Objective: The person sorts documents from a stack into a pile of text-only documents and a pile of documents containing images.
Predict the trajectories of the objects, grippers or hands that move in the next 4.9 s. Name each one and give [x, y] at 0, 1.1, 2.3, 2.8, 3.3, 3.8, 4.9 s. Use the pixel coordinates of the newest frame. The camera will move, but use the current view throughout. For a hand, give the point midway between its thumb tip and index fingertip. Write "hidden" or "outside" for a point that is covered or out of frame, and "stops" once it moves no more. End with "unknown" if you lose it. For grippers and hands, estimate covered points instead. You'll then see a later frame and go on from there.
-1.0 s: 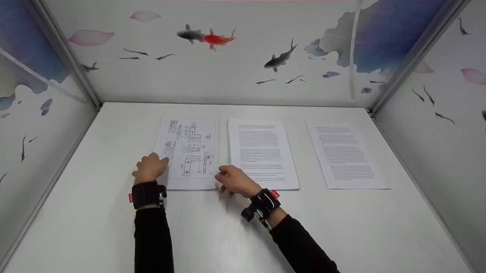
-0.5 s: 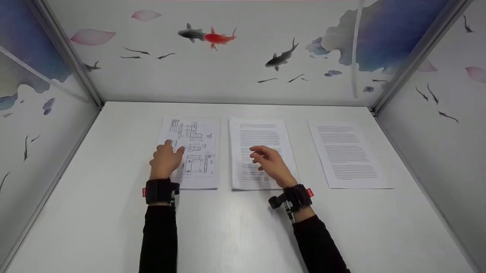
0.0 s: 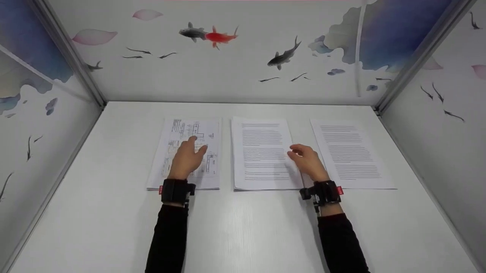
white printed text sheet: [349, 152] [349, 152] [353, 148] [357, 147] [345, 143] [305, 124] [251, 129]
left hand: [205, 142] [223, 145] [228, 153] [230, 155] [243, 154] [254, 153] [254, 149]
right hand: [293, 150] [332, 166] [357, 156] [363, 159] [349, 155] [319, 145] [260, 158]

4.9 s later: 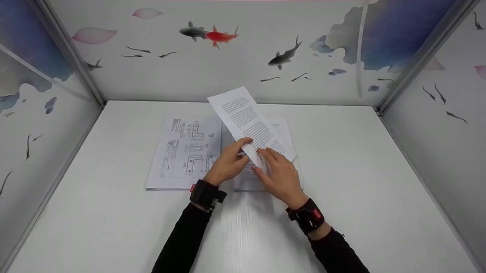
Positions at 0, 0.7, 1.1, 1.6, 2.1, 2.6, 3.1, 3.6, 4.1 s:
white printed text sheet: [251, 129] [256, 134] [260, 139] [262, 138] [264, 140] [263, 152] stops
left hand: [255, 149] [249, 142] [244, 140] [233, 138] [237, 152] [244, 161] [244, 166] [244, 175] [247, 179]
right hand: [260, 159] [291, 148] [287, 150] [292, 148] [295, 147] [293, 165] [295, 168] [295, 169] [297, 165]

